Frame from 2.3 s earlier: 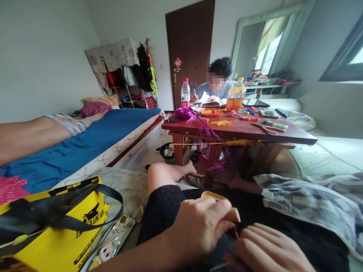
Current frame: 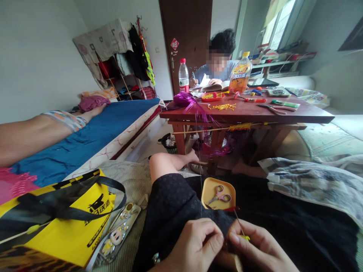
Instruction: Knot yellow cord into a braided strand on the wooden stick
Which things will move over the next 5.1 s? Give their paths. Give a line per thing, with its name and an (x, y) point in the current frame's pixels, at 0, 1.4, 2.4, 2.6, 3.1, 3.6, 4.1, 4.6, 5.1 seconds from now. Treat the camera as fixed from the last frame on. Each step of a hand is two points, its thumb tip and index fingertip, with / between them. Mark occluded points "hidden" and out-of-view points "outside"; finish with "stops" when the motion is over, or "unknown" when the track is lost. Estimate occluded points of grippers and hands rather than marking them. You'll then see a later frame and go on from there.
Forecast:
wooden spool with red thread: (229, 261) hidden (237, 268) (236, 262) (234, 250) (235, 254) (236, 260) (231, 255) (233, 260)
short yellow cord piece with green end: (244, 236) hidden (235, 248) (235, 243) (235, 235) (240, 232) (243, 232) hidden hidden
left hand: (228, 237)/(226, 252) (229, 227)/(230, 230) outside/(222, 264) outside/(226, 263) (242, 268)/(227, 254) (239, 253)/(224, 262) (237, 250)/(234, 268) outside/(223, 258) outside/(230, 257)
right hand: (230, 234)/(235, 251) (223, 233)/(224, 239) (220, 219)/(234, 237) (224, 216)/(237, 233) (227, 211)/(238, 228) (234, 251)/(228, 237) (228, 231)/(231, 242) (225, 229)/(232, 238) (227, 226)/(234, 236)

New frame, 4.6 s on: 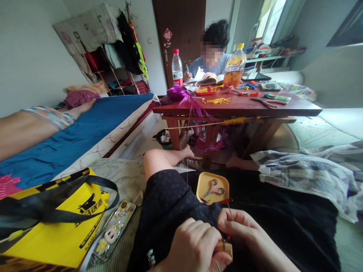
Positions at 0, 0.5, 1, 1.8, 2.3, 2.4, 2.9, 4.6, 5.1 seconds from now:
wooden spool with red thread: (224, 249) (227, 253) (228, 252) (227, 253) (227, 253) (227, 254) (232, 256) hidden (176, 166)
left hand: (234, 267)/(217, 251) (239, 270)/(224, 250) (242, 264)/(222, 248) (226, 230)/(224, 250) (237, 268)/(217, 258) (237, 270)/(216, 254) (241, 271)/(220, 252) (195, 172)/(195, 173) (171, 159)/(177, 159)
right hand: (219, 223)/(225, 231) (221, 220)/(227, 229) (220, 213)/(228, 223) (212, 229)/(229, 236) (212, 225)/(225, 233) (211, 223)/(225, 232) (210, 220)/(221, 224) unknown

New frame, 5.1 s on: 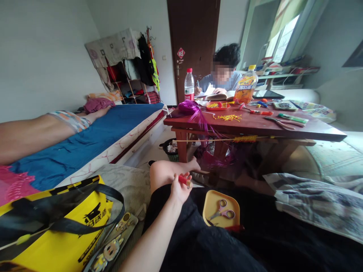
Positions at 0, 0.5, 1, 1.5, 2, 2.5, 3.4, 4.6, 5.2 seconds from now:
small pink-handled scissors: (222, 211) (222, 211) (222, 211) (222, 212) (222, 214) (222, 215) (226, 225) (225, 225) (227, 215)
wooden spool with red thread: (184, 180) (189, 183) (194, 187) (203, 194) stops
short yellow cord piece with green end: hidden (290, 215) (251, 192) (243, 210) (206, 199) (210, 218) (215, 220) stops
left hand: (180, 171)/(186, 172) (204, 180)/(202, 179) (216, 192)/(223, 192) (241, 202)/(245, 213) (198, 181)/(194, 190) (201, 190)/(200, 199) (208, 195)/(208, 206) (210, 195)/(210, 206) (215, 193)/(219, 199)

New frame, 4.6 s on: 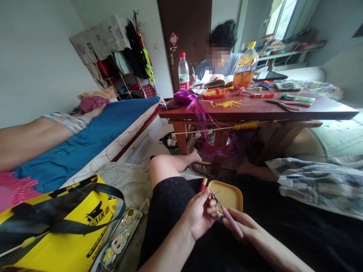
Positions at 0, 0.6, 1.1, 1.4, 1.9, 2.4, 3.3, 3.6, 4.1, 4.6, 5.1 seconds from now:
small pink-handled scissors: (227, 215) (229, 205) (229, 205) (229, 205) (229, 205) (231, 204) (228, 199) (234, 195) stops
red lighter: hidden hidden hidden hidden hidden hidden hidden (243, 193) (239, 199) (232, 206) (229, 206)
short yellow cord piece with green end: (218, 212) (219, 208) (219, 210) (219, 209) (218, 209) (216, 209) (213, 210) (213, 198) (216, 202) (219, 206) (220, 206)
left hand: (210, 187)/(211, 198) (216, 184)/(220, 189) (216, 184)/(220, 188) (216, 184)/(220, 189) (216, 185)/(220, 187) (217, 181)/(221, 184) (205, 181)/(206, 193) (211, 187)/(211, 199) (219, 194)/(224, 204) (218, 196)/(218, 207) (220, 195)/(217, 207)
right hand: (224, 217)/(217, 215) (225, 203)/(229, 216) (225, 204)/(230, 217) (224, 204)/(231, 218) (225, 203)/(232, 218) (227, 199)/(235, 217) (230, 211)/(228, 215) (235, 201)/(232, 200) (220, 204)/(223, 206) (232, 194)/(230, 214) (231, 197)/(232, 215)

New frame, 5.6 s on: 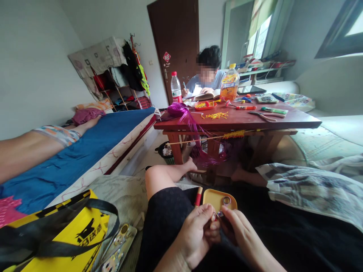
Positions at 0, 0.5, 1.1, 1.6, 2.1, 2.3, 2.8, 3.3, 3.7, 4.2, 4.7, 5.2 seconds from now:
left hand: (213, 205)/(212, 218) (214, 206)/(211, 219) (214, 205)/(212, 219) (214, 206)/(212, 219) (214, 205)/(211, 218) (213, 205)/(212, 219) (212, 216)/(216, 229) (212, 214)/(217, 224) (204, 200)/(206, 212) (214, 209)/(216, 212) (210, 210)/(216, 214) (215, 207)/(217, 211)
right hand: (224, 206)/(225, 224) (225, 208)/(222, 223) (224, 208)/(224, 224) (224, 208)/(225, 225) (224, 207)/(224, 224) (225, 207)/(223, 224) (226, 214)/(221, 209) (215, 207)/(209, 211) (213, 206)/(217, 215) (217, 208)/(217, 213) stops

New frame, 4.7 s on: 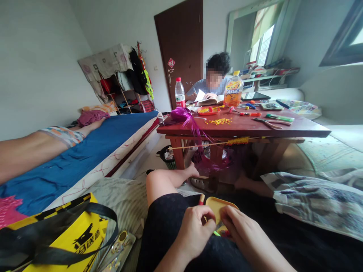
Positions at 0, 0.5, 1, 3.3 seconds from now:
left hand: (214, 221)/(220, 225) (219, 217)/(222, 222) (219, 217)/(222, 223) (184, 149)/(184, 149)

